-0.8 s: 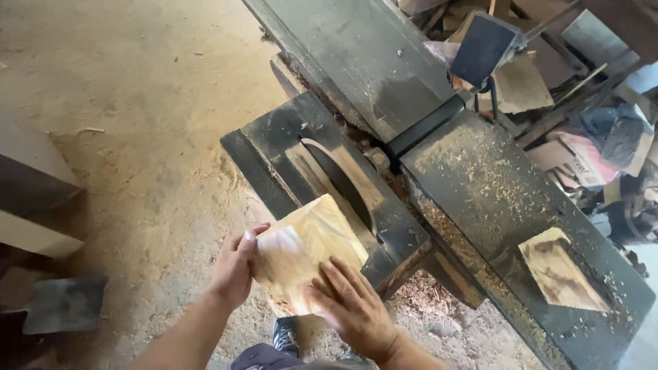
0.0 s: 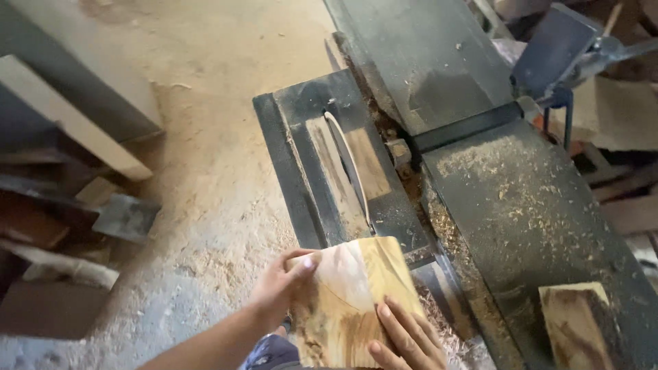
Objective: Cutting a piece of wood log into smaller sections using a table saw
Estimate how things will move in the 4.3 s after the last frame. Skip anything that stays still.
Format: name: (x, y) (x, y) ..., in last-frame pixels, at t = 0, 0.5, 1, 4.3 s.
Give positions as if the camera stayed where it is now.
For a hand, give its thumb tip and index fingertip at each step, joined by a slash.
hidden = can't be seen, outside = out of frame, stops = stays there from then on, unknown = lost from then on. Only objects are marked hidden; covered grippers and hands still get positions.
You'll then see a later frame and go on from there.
pale yellow squared wood block: (353, 300) (359, 290) (332, 296) (378, 265)
left hand: (313, 262)/(316, 259) (328, 256)/(310, 247) (296, 303)/(293, 281) (358, 325)/(323, 285)
right hand: outside/(371, 340) (359, 349)/(365, 324) (300, 350)/(290, 336) (429, 283)/(442, 251)

